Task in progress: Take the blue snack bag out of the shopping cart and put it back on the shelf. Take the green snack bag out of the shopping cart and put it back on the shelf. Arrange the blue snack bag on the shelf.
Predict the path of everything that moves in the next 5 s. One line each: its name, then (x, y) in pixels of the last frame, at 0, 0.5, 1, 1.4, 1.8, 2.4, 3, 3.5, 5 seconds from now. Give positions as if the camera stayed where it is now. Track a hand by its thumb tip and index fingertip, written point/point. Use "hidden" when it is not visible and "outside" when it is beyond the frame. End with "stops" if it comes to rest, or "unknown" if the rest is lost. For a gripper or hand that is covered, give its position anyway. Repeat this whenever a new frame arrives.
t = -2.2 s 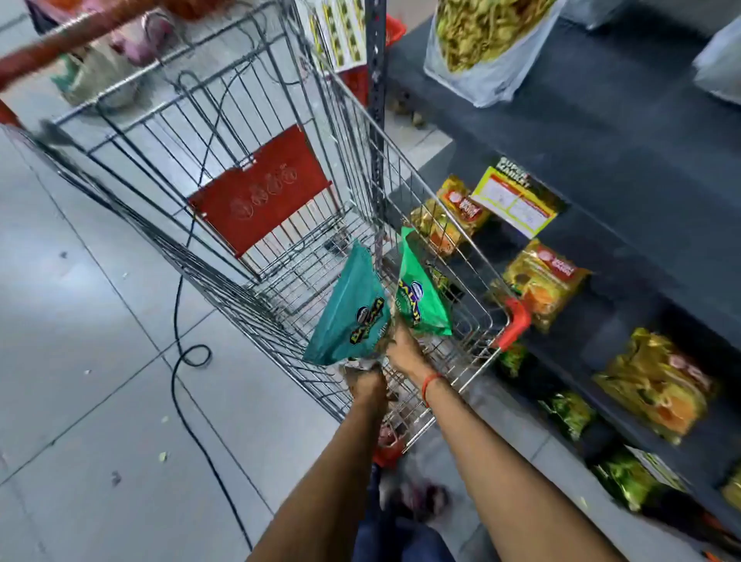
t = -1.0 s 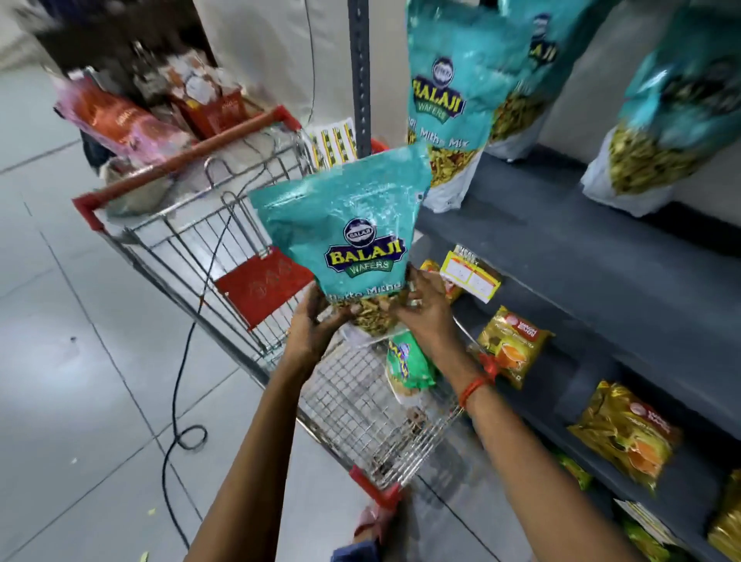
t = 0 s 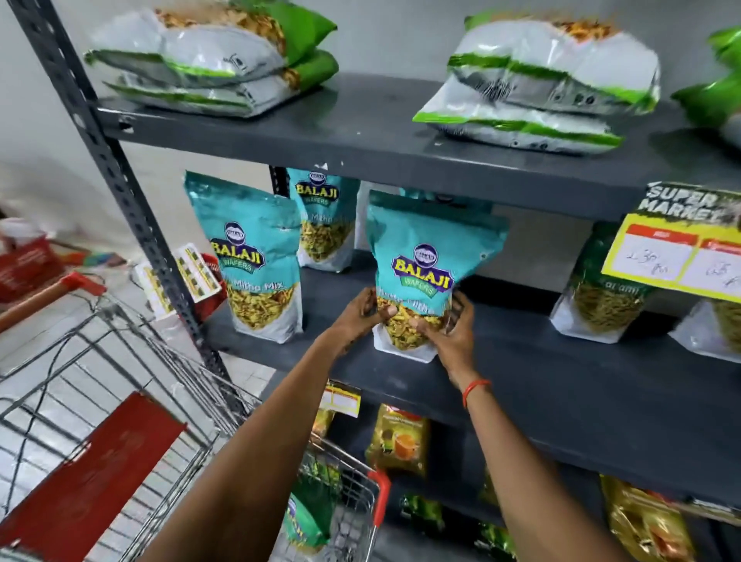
teal Balaji snack bag: (423, 272) (419, 280) (419, 280) (419, 280) (419, 280) (419, 280) (419, 280) (419, 280) (415, 293)
green Balaji Ratlami Sev bag: (308, 512) (308, 512) (307, 503) (303, 501) (379, 418) (643, 362) (654, 335) (665, 359) (688, 376)
left hand: (395, 314)/(390, 300) (289, 433)/(276, 408) (273, 530)/(284, 487) (266, 534)/(272, 491) (317, 472)/(311, 420) (622, 417)/(564, 377) (620, 390)/(575, 341) (617, 429)/(589, 385) (391, 368)/(378, 339)
right hand: (411, 329)/(446, 296) (349, 454)/(387, 425) (302, 556)/(330, 526) (308, 542)/(318, 532) (368, 478)/(382, 454) (674, 402)/(686, 404) (675, 379)/(690, 357) (659, 438)/(675, 400) (404, 372)/(433, 338)

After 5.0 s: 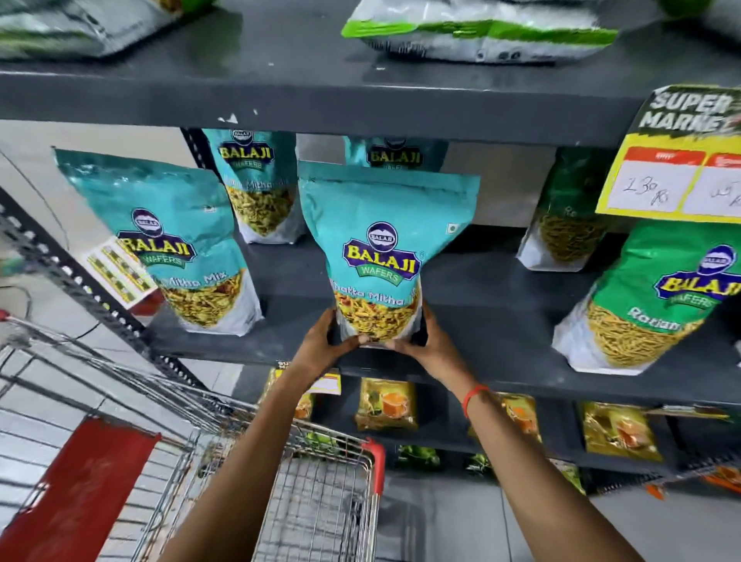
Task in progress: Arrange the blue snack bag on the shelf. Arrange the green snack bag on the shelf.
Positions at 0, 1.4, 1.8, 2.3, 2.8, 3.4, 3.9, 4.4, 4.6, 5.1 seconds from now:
teal Balaji snack bag: (380, 255) (389, 258) (389, 258) (385, 257) (377, 256) (355, 261) stops
green Balaji Ratlami Sev bag: (660, 295) (660, 295) (660, 295) (660, 295) (660, 295) (660, 295) (626, 279) (619, 280) (641, 279) (601, 278)
teal Balaji Mitha Mix bag: (171, 246) (188, 246) (182, 260) (182, 260) (182, 260) (182, 260) (182, 260) (182, 260) (182, 260) hidden
left hand: (366, 340)/(348, 311) (223, 319)/(161, 295) (336, 333)/(296, 284) (354, 342)/(340, 303) (370, 315)/(312, 281) (592, 361)/(538, 304) (575, 364)/(555, 323) (635, 347)/(553, 299) (695, 359)/(637, 309) outside
right hand: (381, 344)/(405, 300) (229, 325)/(254, 281) (349, 335)/(388, 307) (373, 344)/(407, 302) (406, 322)/(445, 289) (630, 362)/(688, 337) (622, 371)/(651, 331) (640, 361)/(677, 328) (708, 348)/(737, 321) outside

